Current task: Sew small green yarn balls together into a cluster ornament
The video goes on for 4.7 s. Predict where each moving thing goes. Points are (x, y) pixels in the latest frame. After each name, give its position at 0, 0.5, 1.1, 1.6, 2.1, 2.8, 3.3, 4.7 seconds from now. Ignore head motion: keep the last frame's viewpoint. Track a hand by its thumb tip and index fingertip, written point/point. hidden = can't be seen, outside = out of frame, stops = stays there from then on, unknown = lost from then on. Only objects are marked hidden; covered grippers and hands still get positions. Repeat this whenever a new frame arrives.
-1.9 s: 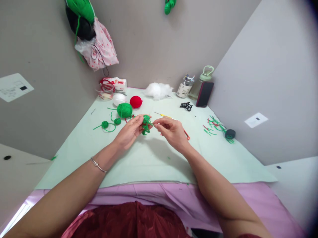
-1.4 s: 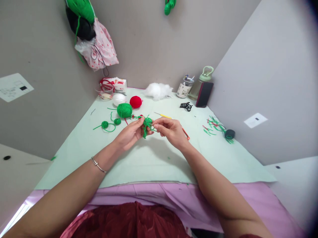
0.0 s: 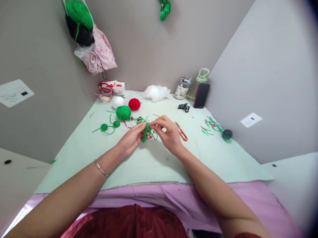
green crocheted ball cluster ornament: (147, 130) (137, 122) (139, 124) (143, 127) (147, 131) (145, 140) (148, 138) (147, 131)
metal sewing needle: hidden hidden hidden hidden (153, 126) (155, 127) (156, 127) (162, 116)
left hand: (147, 123)/(150, 126) (136, 112)/(137, 119) (138, 115)/(140, 121) (143, 119)/(146, 124) (149, 124)/(151, 127) (153, 129)/(152, 131) (154, 130)/(153, 130) (149, 125)/(152, 126)
right hand: (152, 125)/(149, 127) (201, 106)/(201, 106) (160, 149)/(156, 152) (157, 126)/(156, 127) (156, 125)/(155, 128) (151, 131)/(150, 134) (157, 119)/(157, 122) (164, 118)/(163, 120)

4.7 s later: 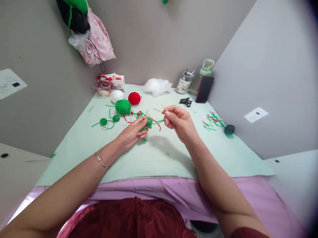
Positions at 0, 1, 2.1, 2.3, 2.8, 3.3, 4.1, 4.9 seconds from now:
green crocheted ball cluster ornament: (148, 126) (145, 123) (147, 124) (148, 124) (149, 125) (149, 126) (150, 133) (152, 133)
metal sewing needle: (163, 110) (151, 121) (152, 122) (152, 123) (152, 123) (152, 123) hidden hidden
left hand: (149, 119)/(152, 121) (147, 116)/(148, 117) (149, 120)/(147, 117) (150, 121)/(147, 118) (150, 122)/(147, 118) (151, 123)/(148, 120) (156, 129)/(156, 126) (156, 128)/(157, 125)
right hand: (165, 111)/(163, 114) (153, 124)/(153, 127) (153, 124)/(151, 124) (152, 123)/(153, 125) (152, 123)/(153, 125) (151, 123)/(155, 126) (153, 123)/(153, 125) (153, 120)/(154, 124)

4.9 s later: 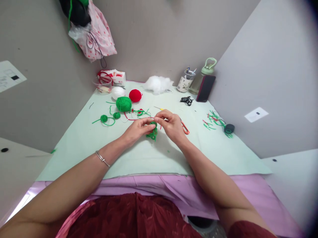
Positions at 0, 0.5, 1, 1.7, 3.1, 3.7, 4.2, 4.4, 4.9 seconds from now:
green crocheted ball cluster ornament: (153, 131) (154, 133) (150, 129) (148, 121) (148, 120) (148, 121) (147, 120) (147, 121) (148, 122)
metal sewing needle: hidden (157, 119) (168, 108) (155, 118) (154, 119) (154, 119) (153, 119) (154, 118) (158, 116)
left hand: (157, 126)/(158, 123) (160, 129)/(158, 130) (155, 122)/(155, 124) (148, 116)/(153, 112) (152, 124)/(150, 115) (153, 126)/(149, 117) (152, 123)/(149, 115) (151, 123)/(150, 116) (152, 123)/(152, 116)
right hand: (154, 118)/(155, 121) (156, 113)/(157, 118) (169, 106)/(170, 108) (158, 119)/(157, 122) (155, 121)/(154, 122) (155, 121)/(155, 123) (154, 122)/(151, 118) (155, 123)/(151, 114) (155, 121)/(151, 114)

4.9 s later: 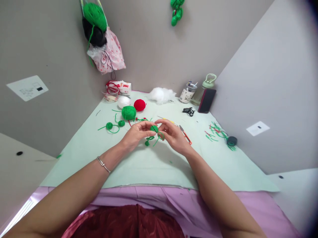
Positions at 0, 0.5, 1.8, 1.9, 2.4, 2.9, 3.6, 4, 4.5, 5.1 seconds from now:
green crocheted ball cluster ornament: (153, 132) (151, 139) (156, 146) (156, 145) (153, 142) (151, 135) (153, 134) (153, 134) (153, 135) (151, 134)
orange thread snips: (185, 135) hidden hidden hidden hidden hidden (182, 120) (169, 132) (173, 128) (187, 125)
metal sewing needle: (161, 126) (164, 124) (166, 121) (166, 121) (174, 121) (176, 121) hidden hidden hidden hidden
left hand: (156, 132)/(156, 126) (154, 144)/(155, 139) (163, 142)/(160, 143) (162, 142)/(159, 143) (157, 136)/(160, 137) (154, 129)/(158, 127) (155, 134)/(157, 123) (156, 136)/(159, 124) (157, 135)/(159, 124) (151, 127)/(155, 125)
right hand: (159, 131)/(155, 123) (166, 128)/(164, 128) (166, 121)/(169, 126) (166, 121)/(170, 125) (174, 117)/(175, 119) (178, 121)/(175, 123) (181, 120)/(175, 119) (161, 132)/(161, 137) (165, 127)/(165, 130) (177, 128)/(171, 128)

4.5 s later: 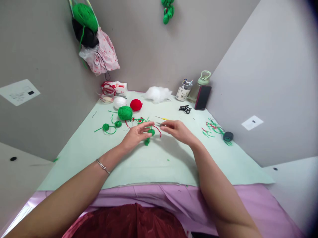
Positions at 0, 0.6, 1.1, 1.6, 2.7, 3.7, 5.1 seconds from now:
green crocheted ball cluster ornament: (150, 134) (147, 133) (147, 132) (148, 133) (136, 144) stops
orange thread snips: (163, 126) (181, 122) (184, 127) stops
left hand: (153, 134)/(155, 123) (147, 126)/(152, 124) (147, 126)/(151, 123) (147, 124)/(149, 121) (145, 129)/(149, 124) (128, 120)/(129, 121) (111, 115)/(112, 111)
right hand: (161, 126)/(162, 129) (174, 126)/(168, 126) (169, 127)/(167, 128) (147, 135)/(148, 132) (158, 127)/(158, 128) (177, 130)/(174, 131) (178, 129)/(176, 132)

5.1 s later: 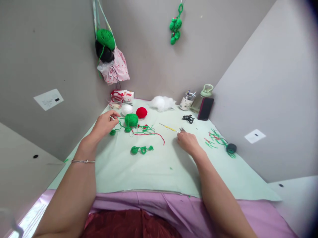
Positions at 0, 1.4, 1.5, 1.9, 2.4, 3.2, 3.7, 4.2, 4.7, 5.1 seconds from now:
metal sewing needle: hidden (156, 136) (162, 131) (158, 133) (156, 135) (155, 136) (155, 136) (154, 135) (159, 134) (154, 137)
left hand: (119, 121)/(121, 117) (151, 130)/(154, 131) (152, 132)/(156, 130) (155, 141)/(159, 133) (154, 140)/(158, 129) (153, 141)/(157, 132) (152, 140)/(156, 133) (152, 141)/(155, 139) (153, 134)/(157, 133) (155, 135)/(160, 139)
right hand: (181, 138)/(179, 141) (156, 140)/(156, 141) (162, 134)/(161, 135) (160, 133)/(159, 134) (158, 137)/(155, 141) (157, 138)/(153, 138) (156, 138)/(153, 138) (156, 138)/(153, 137) (160, 135)/(159, 137) (157, 140)/(152, 140)

